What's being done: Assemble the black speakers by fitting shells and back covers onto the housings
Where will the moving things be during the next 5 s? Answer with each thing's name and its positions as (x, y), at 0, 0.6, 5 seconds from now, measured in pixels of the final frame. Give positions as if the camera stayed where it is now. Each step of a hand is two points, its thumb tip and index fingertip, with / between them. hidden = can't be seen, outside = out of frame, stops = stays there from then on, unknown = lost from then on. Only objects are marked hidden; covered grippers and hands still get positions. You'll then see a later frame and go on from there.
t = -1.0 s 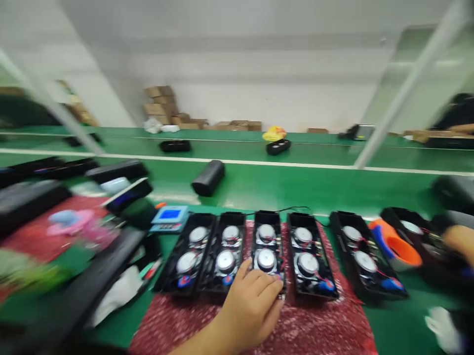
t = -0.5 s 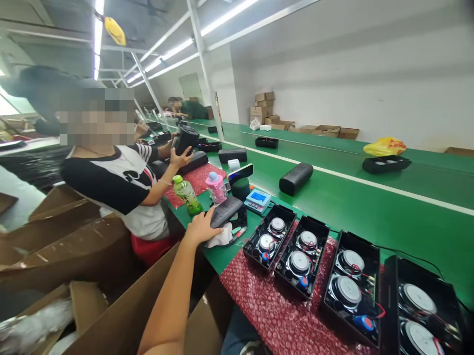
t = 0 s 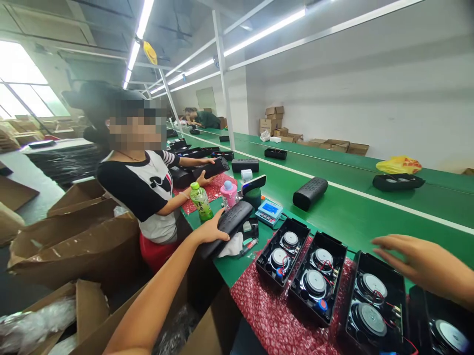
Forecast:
black curved speaker cover: (224, 233) (266, 234) (284, 252)
black curved speaker cover: (227, 225) (237, 237) (154, 300)
left hand: (226, 237)/(223, 209) (243, 256)/(242, 214) (117, 345)/(165, 283)
right hand: (377, 257)/(374, 250) (271, 246)/(254, 229) (295, 256)/(264, 249)

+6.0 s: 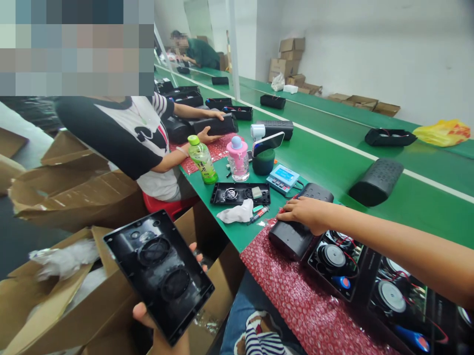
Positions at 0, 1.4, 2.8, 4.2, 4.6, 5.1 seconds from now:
black curved speaker cover: hidden (305, 210) (389, 227) (317, 212) (311, 215) (300, 223)
black curved speaker cover: (159, 274) (155, 266) (243, 203) stops
left hand: (120, 312)/(171, 249) (122, 300)/(172, 247) (289, 235)/(290, 225) (311, 272)/(296, 241) (305, 266)/(292, 239) (279, 251)/(266, 225)

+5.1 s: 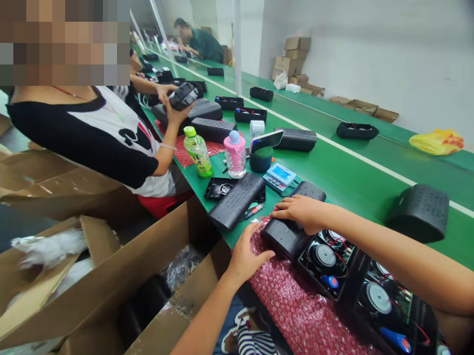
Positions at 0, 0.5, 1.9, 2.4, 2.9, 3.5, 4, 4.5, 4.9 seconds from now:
black curved speaker cover: (238, 201) (238, 201) (245, 187) (298, 225) (473, 248) (399, 223) (353, 246) (338, 250) (335, 247)
left hand: (270, 250)/(259, 223) (269, 240)/(265, 225) (252, 210)/(234, 175) (263, 225)/(323, 244) (307, 262)/(305, 246) (346, 301)/(360, 283) (334, 287)/(335, 277) (309, 284)/(309, 279) (305, 278)/(303, 262)

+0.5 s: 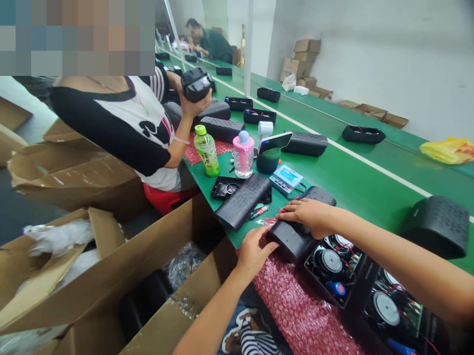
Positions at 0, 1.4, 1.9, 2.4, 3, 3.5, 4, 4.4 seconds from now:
black curved speaker cover: (244, 201) (254, 188) (310, 229) outside (414, 233) (362, 254) (346, 257) (342, 254)
left hand: (274, 242)/(271, 227) (260, 212)/(243, 176) (275, 228)/(334, 250) (314, 267)/(313, 251) (354, 310)/(370, 293) (341, 294)/(342, 284) (316, 289)/(316, 285) (311, 283)/(310, 267)

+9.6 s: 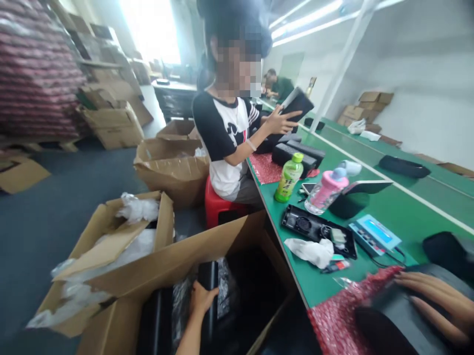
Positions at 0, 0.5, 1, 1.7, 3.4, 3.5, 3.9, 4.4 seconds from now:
black curved speaker cover: (208, 299) hidden hidden outside hidden hidden outside outside

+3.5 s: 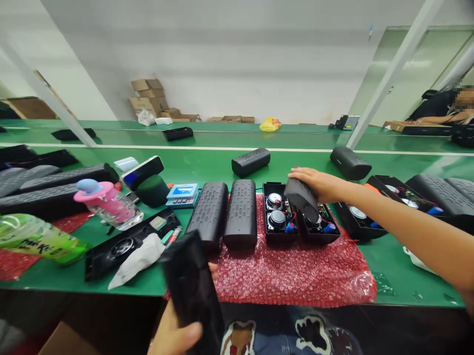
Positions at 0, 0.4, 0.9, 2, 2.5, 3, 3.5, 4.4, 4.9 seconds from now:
black curved speaker cover: (302, 198) (309, 197) (313, 188) (285, 205) (279, 208) (278, 208) (279, 209) (283, 208) (283, 208)
black curved speaker cover: hidden (222, 203) (220, 206) (220, 206) (220, 206) (220, 206) (220, 206) (231, 196) (235, 182)
right hand: (311, 199)/(288, 178) (315, 191)/(297, 170) (320, 188)/(304, 168) (289, 199)/(269, 199) (283, 201)/(263, 204) (280, 200)/(262, 205) (279, 201)/(263, 203) (264, 190)/(260, 193) (280, 176)/(269, 167)

